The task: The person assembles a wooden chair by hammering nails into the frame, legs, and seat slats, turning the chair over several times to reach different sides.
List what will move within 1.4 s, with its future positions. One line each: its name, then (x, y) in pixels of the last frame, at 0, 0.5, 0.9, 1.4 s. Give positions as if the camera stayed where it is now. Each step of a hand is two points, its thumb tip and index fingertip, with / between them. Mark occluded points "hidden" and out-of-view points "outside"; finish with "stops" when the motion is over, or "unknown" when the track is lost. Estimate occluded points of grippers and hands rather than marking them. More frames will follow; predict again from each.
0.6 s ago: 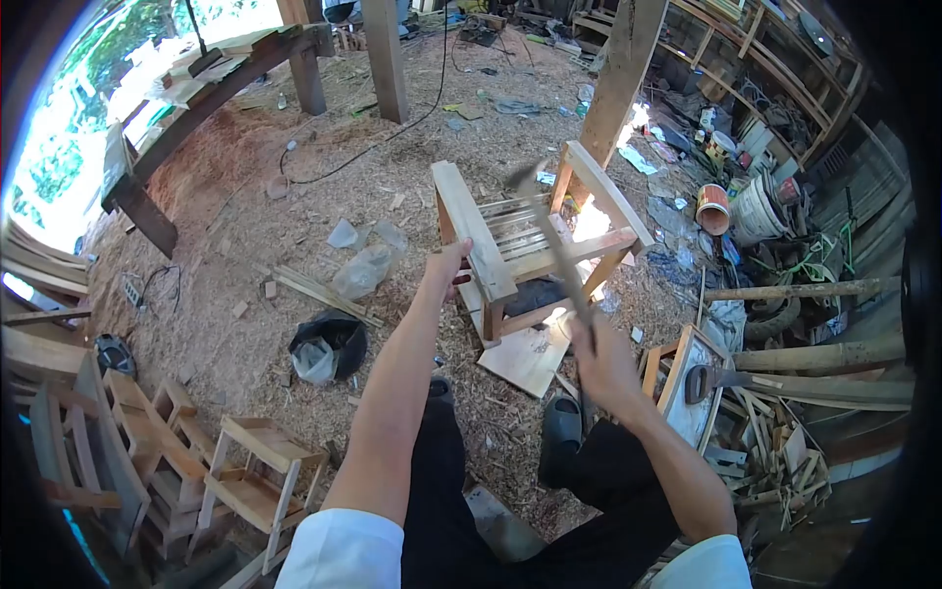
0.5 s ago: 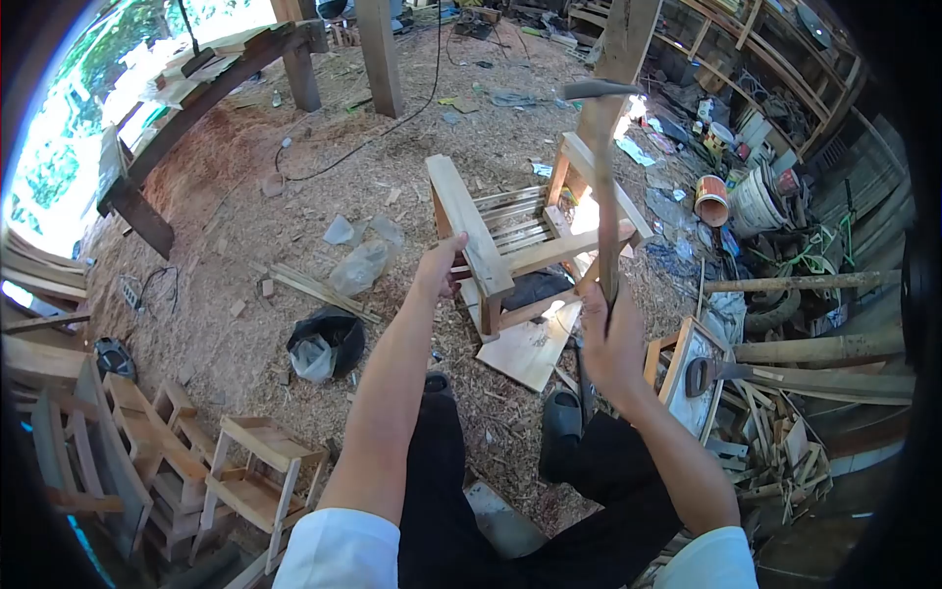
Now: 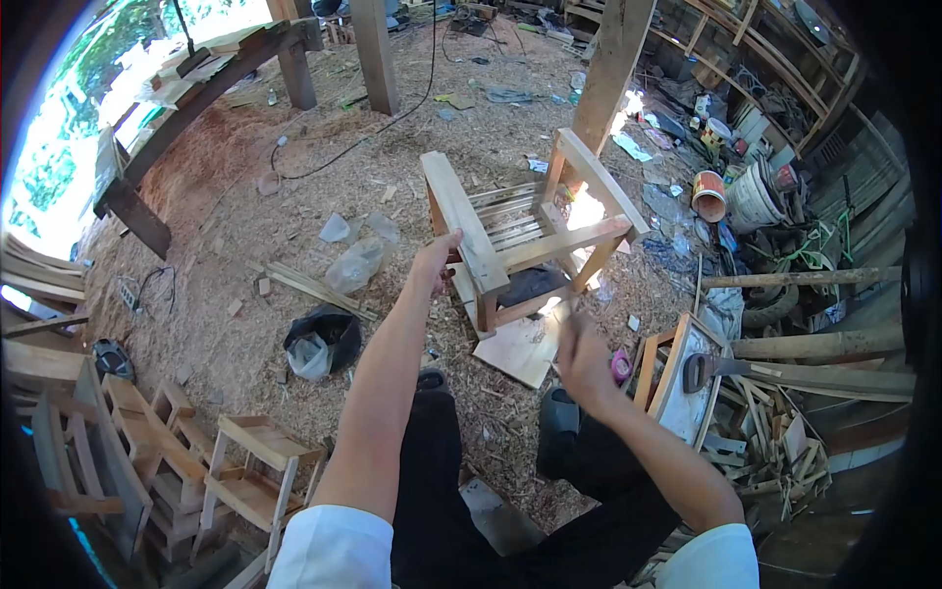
wooden-handled hammer: (568, 287) (519, 299) (565, 239) (552, 215)
left hand: (463, 235)/(462, 246) (462, 234)/(463, 247) (475, 239)/(478, 254) (479, 245)/(477, 252)
right hand: (560, 332)/(570, 331) (547, 350)/(560, 351) (565, 286)/(567, 304) (555, 265)/(554, 270)

